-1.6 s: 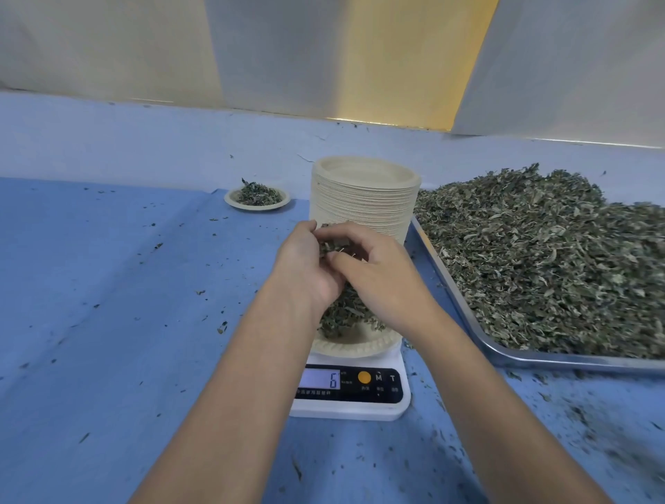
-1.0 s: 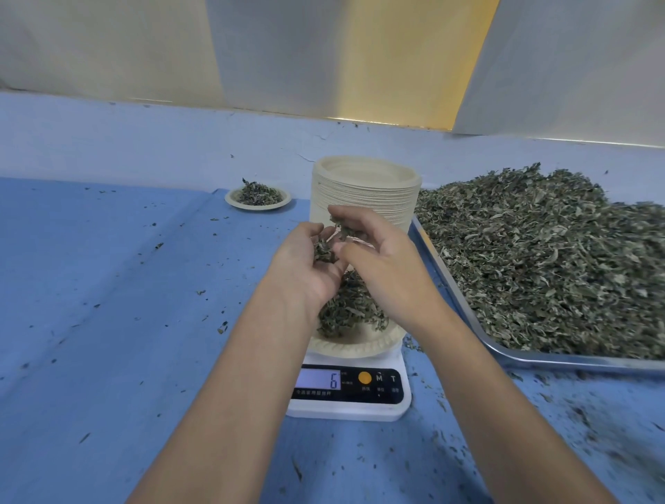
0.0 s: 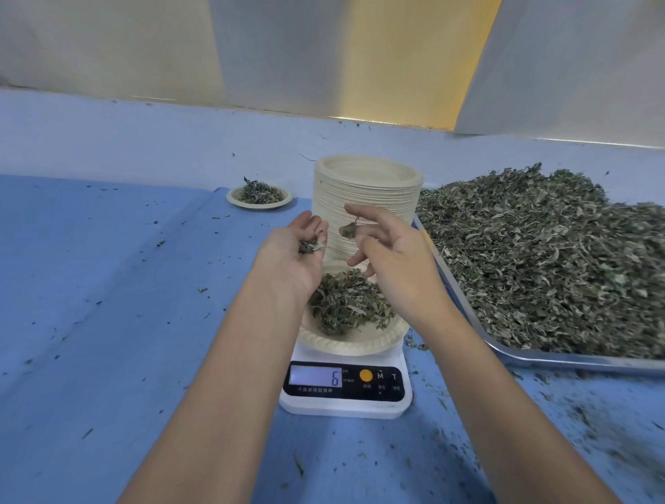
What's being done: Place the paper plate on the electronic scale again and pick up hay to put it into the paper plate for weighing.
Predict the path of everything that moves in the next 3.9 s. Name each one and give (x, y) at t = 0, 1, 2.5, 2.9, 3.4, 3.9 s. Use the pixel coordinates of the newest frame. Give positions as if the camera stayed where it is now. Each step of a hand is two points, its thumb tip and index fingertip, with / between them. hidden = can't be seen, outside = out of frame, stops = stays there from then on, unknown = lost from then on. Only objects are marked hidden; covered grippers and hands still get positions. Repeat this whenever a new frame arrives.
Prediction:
small clump of dried hay: (310, 245) (332, 243) hidden hidden hidden hidden
handful of dried hay: hidden hidden hidden hidden (494, 271) (412, 219)
left hand: (318, 241)/(320, 211) (339, 233)/(352, 208) (405, 214)/(432, 216) (443, 234)/(472, 236) (432, 247)/(453, 247) (396, 201)/(435, 216)
right hand: (361, 239)/(343, 205) (328, 250)/(334, 234) (474, 267)/(460, 262) (479, 311)/(466, 311) (487, 265)/(480, 262) (417, 197)/(415, 187)

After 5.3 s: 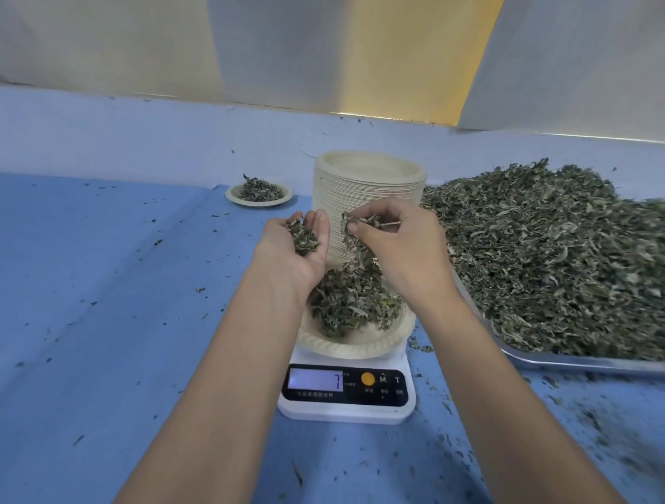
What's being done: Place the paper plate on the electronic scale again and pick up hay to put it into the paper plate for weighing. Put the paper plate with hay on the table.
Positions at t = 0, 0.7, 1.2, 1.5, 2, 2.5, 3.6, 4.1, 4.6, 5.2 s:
beige paper plate: (352, 312) (352, 312) (352, 312) (352, 312) (352, 312) (352, 312) (352, 312) (352, 312) (347, 308) (285, 273)
handful of dried hay: (359, 234) (361, 229) (357, 222) (358, 218) (468, 247) hidden hidden hidden hidden hidden
left hand: (294, 215)/(307, 211) (303, 220)/(318, 216) (302, 222)/(315, 216) (308, 215)/(321, 210) (437, 215)/(450, 208) (527, 234)/(527, 239) (432, 240)/(460, 221) (267, 238)/(288, 213) (289, 259)/(299, 249) (236, 261)/(241, 243)
right hand: (349, 220)/(351, 212) (355, 213)/(359, 206) (356, 214)/(356, 203) (359, 210)/(361, 199) (469, 228)/(466, 219) (558, 271)/(523, 257) (486, 236)/(454, 226) (418, 253)/(394, 249) (413, 260)/(391, 250) (337, 227)/(319, 221)

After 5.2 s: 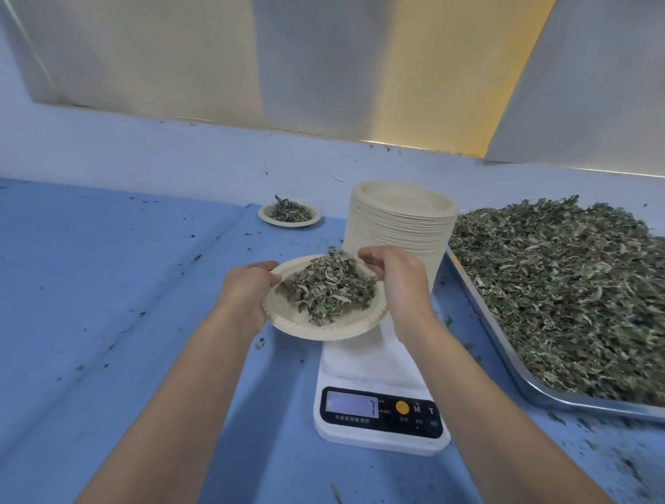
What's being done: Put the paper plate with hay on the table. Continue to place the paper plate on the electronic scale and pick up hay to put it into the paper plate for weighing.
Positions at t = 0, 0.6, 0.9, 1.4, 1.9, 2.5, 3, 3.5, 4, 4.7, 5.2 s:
beige paper plate: (325, 297) (256, 264) (264, 256) (277, 241) stops
beige paper plate: (404, 201) (404, 201) (404, 201) (404, 201) (404, 201) (404, 201) (403, 195) (405, 196) (400, 175) (386, 272) (380, 326)
left hand: (274, 281)/(278, 264) (223, 277)/(208, 264) (225, 261)/(213, 256) (235, 248)/(226, 241) (238, 254)/(241, 245) (306, 237)/(313, 221) (324, 239)/(333, 220) (327, 241)/(339, 225) (334, 234)/(349, 226) (314, 257)/(324, 268) (298, 291)/(296, 326)
right hand: (374, 255)/(358, 250) (271, 295)/(264, 303) (269, 277)/(273, 285) (286, 261)/(285, 265) (282, 260)/(278, 251) (350, 190)/(342, 186) (392, 200)/(388, 207) (397, 205)/(389, 208) (390, 192)/(378, 185) (460, 260)/(449, 236) (456, 314)/(429, 301)

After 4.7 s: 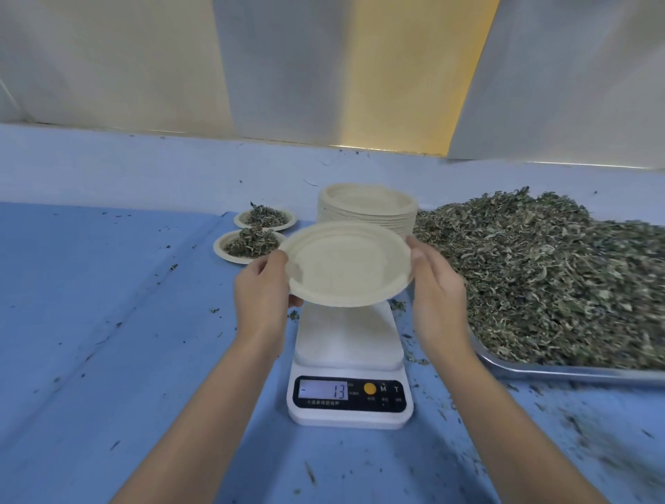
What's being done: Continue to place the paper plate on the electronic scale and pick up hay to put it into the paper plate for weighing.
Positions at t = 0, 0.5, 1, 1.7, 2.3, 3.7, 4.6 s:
beige paper plate: (345, 264) (344, 314) (343, 323) (350, 324) stops
large handful of dried hay: hidden hidden hidden hidden hidden (466, 295) (406, 250)
left hand: (281, 256)/(290, 266) (269, 290)/(269, 322) (272, 302)/(267, 330) (337, 254)/(365, 253) (416, 246)/(446, 246) (399, 257)/(429, 259) (328, 230)/(357, 226)
right hand: (414, 250)/(403, 228) (417, 300)/(394, 291) (416, 306)/(390, 303) (491, 284)/(475, 281) (469, 320)/(473, 300) (460, 303)/(462, 306) (400, 216)/(401, 231)

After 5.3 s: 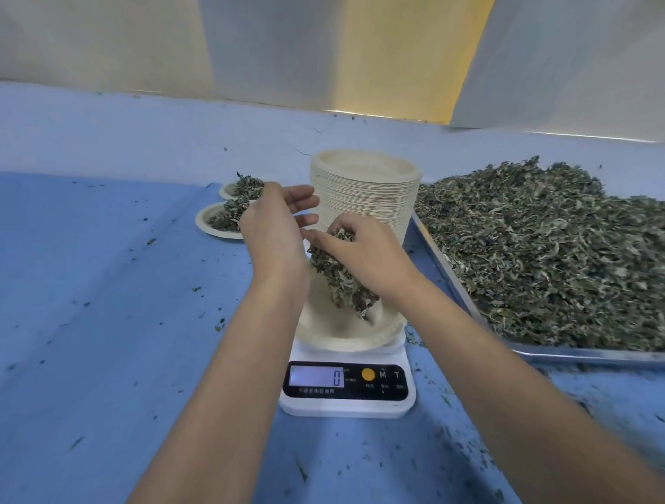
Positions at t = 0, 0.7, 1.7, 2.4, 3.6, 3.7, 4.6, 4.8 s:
large handful of dried hay: (340, 270) (355, 235) (344, 293) stops
left hand: (279, 197)/(311, 191) (280, 199)/(311, 193) (281, 201)/(315, 200) (281, 205)/(315, 204) (394, 209)/(431, 216) (417, 215)/(453, 222) (410, 221)/(443, 226) (405, 219)/(439, 223)
right hand: (306, 226)/(331, 247) (367, 194)/(357, 205) (357, 208)/(337, 226) (356, 209)/(333, 230) (447, 246)/(439, 253) (465, 269)/(456, 263) (463, 281)/(470, 261) (470, 282)/(468, 256)

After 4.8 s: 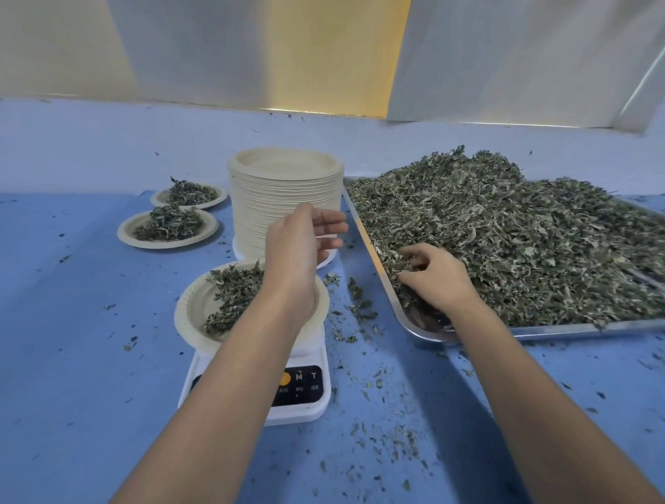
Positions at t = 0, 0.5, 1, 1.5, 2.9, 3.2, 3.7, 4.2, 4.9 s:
pinch of dried hay: hidden hidden (406, 263) (285, 220) (266, 238) (259, 242) (261, 245) hidden hidden
left hand: (313, 216)/(344, 218) (303, 210)/(336, 210) (286, 209)/(316, 205) (195, 194)/(227, 189) (199, 201)/(228, 195) (200, 201)/(231, 197) (200, 203)/(232, 198) (199, 202)/(231, 199) (264, 208)/(294, 210)
right hand: (399, 273)/(397, 247) (411, 286)/(385, 281) (403, 262)/(396, 254) (287, 220)/(273, 210) (256, 233)/(251, 224) (254, 235)/(246, 226) (262, 240)/(249, 226) (256, 231)/(249, 237) (312, 230)/(300, 225)

